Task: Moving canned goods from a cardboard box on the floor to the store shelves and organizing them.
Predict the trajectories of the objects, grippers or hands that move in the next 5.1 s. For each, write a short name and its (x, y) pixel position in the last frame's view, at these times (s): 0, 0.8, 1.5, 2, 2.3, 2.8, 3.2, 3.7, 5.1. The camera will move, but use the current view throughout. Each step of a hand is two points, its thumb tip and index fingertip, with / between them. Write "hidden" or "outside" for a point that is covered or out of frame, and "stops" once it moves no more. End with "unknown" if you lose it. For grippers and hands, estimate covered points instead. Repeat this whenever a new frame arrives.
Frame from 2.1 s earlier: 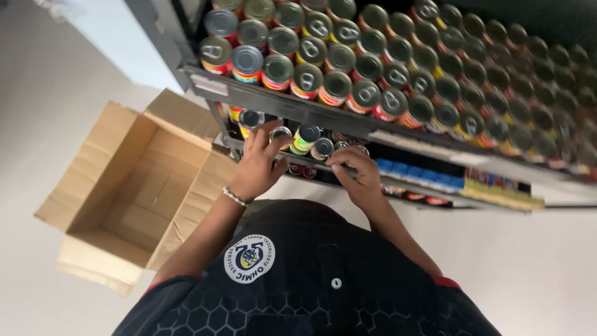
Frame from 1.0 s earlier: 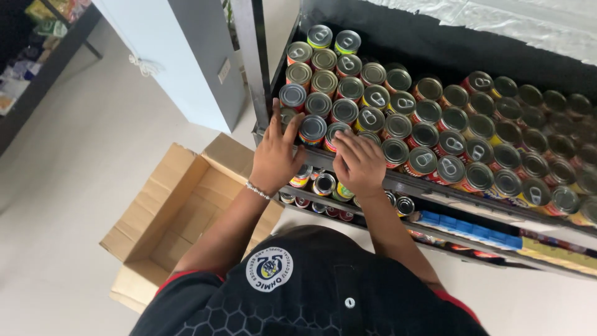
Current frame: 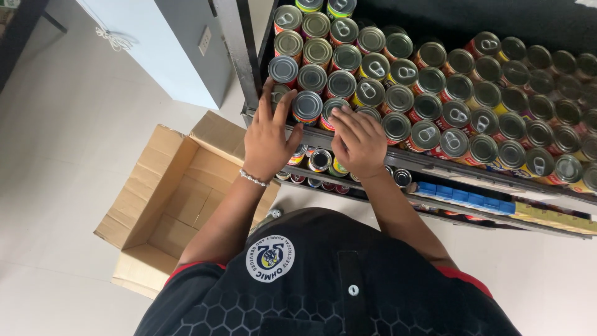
green and orange juice can: (341, 7) (341, 7) (341, 7) (341, 7) (341, 7) (341, 7) (341, 7) (341, 7) outside
Bingo corned beef can: (307, 107) (307, 107) (307, 107) (307, 107) (307, 107) (307, 102) (308, 99) (309, 95) (304, 116)
left hand: (299, 127)/(293, 90) (300, 129)/(293, 90) (294, 127)/(292, 89) (317, 129)/(294, 86) (316, 125)/(294, 89) (316, 121)/(295, 87) (322, 118)/(295, 81) (324, 112)/(298, 72) (314, 130)/(297, 86)
right hand: (338, 129)/(332, 117) (338, 129)/(332, 118) (338, 129)/(331, 117) (338, 130)/(331, 118) (339, 130)/(331, 118) (331, 136)/(331, 120) (325, 143)/(331, 123) (325, 143)/(330, 121) (326, 4)/outside

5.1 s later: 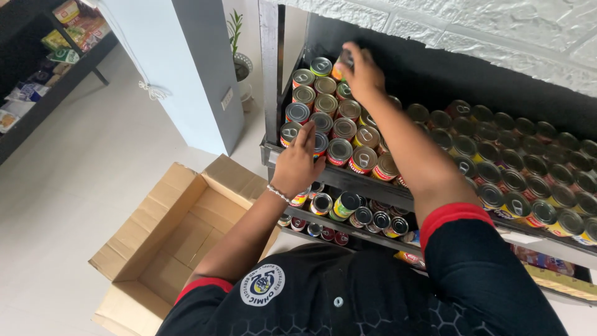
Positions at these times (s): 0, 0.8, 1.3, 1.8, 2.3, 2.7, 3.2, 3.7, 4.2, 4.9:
green and orange juice can: (343, 63) (292, 181) (288, 208) (394, 271) outside outside outside outside outside outside
green and orange juice can: (321, 68) (318, 71) (352, 73) outside outside outside outside outside hidden hidden
left hand: (323, 161)/(312, 124) (307, 210)/(300, 176) (290, 238)/(296, 208) (371, 287)/(397, 281) outside outside outside outside outside outside
right hand: (336, 70)/(345, 51) (309, 64)/(332, 55) (368, 65)/(376, 61) outside outside outside outside outside outside outside

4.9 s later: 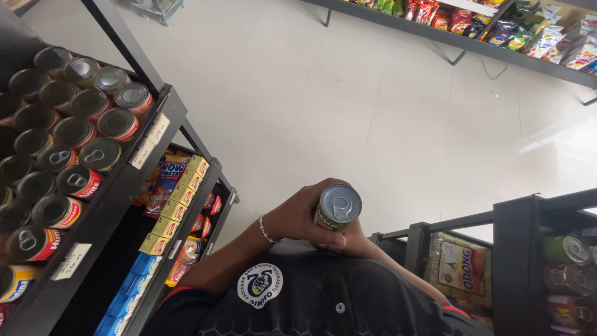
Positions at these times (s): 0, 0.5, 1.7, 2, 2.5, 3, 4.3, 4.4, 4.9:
green and orange juice can: (337, 208) (331, 204) (468, 299) (505, 265) (535, 198) (555, 149) outside outside outside
green and orange juice can: hidden (325, 237) (446, 325) (483, 331) outside outside outside outside outside
left hand: (340, 244)/(352, 194) (336, 219)/(346, 187) (443, 310)/(495, 303) (488, 281)/(525, 247) (524, 206)/(556, 176) (539, 155)/(579, 128) outside outside outside
right hand: (319, 241)/(319, 209) (316, 231)/(321, 207) (408, 304)/(441, 300) (440, 315)/(474, 311) (558, 302)/outside outside (580, 240)/outside (583, 240)/outside (580, 219)/outside

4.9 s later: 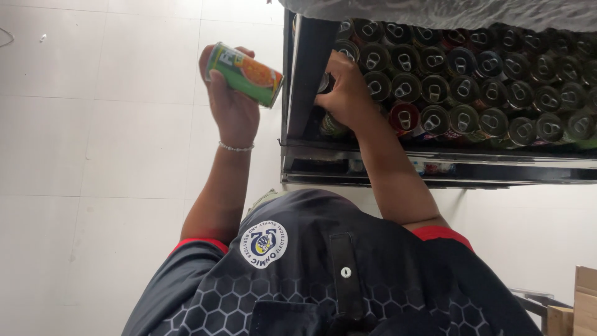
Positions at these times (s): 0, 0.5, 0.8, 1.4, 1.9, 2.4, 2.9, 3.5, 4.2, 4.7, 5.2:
green and orange juice can: (243, 76) (246, 153) (317, 169) (353, 84) (335, 88) (332, 94) (323, 110) (315, 111) (315, 111) (315, 111) hidden
left hand: (212, 75)/(217, 46) (236, 163)/(216, 130) (346, 189)/(316, 146) (320, 161)/(284, 131) (297, 151)/(279, 131) (293, 142)/(278, 122) (296, 142)/(282, 124) (300, 142)/(287, 124) (336, 178)/(327, 178) (406, 201)/(405, 199) (528, 283)/(537, 288)
right hand: (301, 97)/(302, 76) (322, 87)/(318, 61) (340, 199)/(318, 139) (340, 111)/(374, 60) (327, 111)/(343, 69) (322, 118)/(342, 67) (321, 131)/(320, 108) (317, 143)/(309, 105) (323, 157)/(311, 109) (431, 186)/(430, 177) (519, 290)/(517, 280)

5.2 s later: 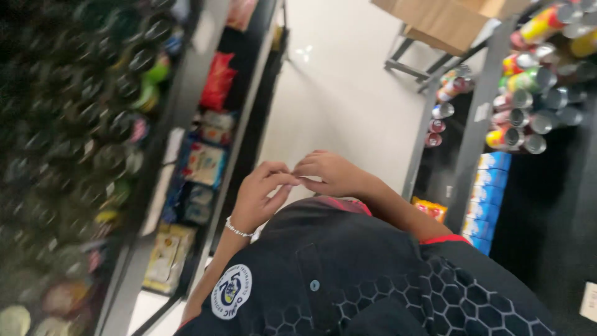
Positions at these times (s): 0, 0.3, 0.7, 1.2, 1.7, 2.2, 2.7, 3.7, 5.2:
left hand: (289, 186)/(294, 182) (314, 115)/(313, 108) (352, 28)/(354, 24) outside outside outside outside outside outside
right hand: (303, 184)/(296, 179) (398, 83)/(379, 95) (514, 17)/(513, 35) outside outside outside outside outside outside

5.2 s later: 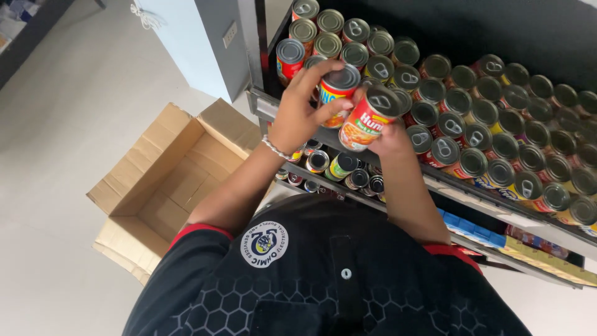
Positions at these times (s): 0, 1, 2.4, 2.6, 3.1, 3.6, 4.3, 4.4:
Bingo corned beef can: (337, 93) (375, 106) (240, 178) (228, 174) (212, 159) (222, 158) (219, 166) (229, 173)
Hunt's pork and beans can: (369, 119) (411, 124) (253, 170) (238, 166) (219, 159) (227, 162) (220, 157) (227, 157)
small brown-labelled can: (315, 65) (315, 65) (208, 196) (203, 180) (228, 170) (250, 166) (224, 147) (224, 147)
left hand: (349, 104)/(337, 64) (340, 123)/(340, 72) (212, 191)/(193, 189) (212, 173)/(199, 174) (235, 172)/(220, 166) (253, 168)/(242, 162) (216, 159)/(220, 161) (230, 165)/(228, 168)
right hand: (388, 127)/(357, 99) (447, 123)/(399, 103) (246, 162)/(241, 163) (232, 158)/(229, 160) (213, 155)/(215, 160) (220, 161)/(225, 158) (221, 168)/(216, 154) (224, 165)/(224, 152)

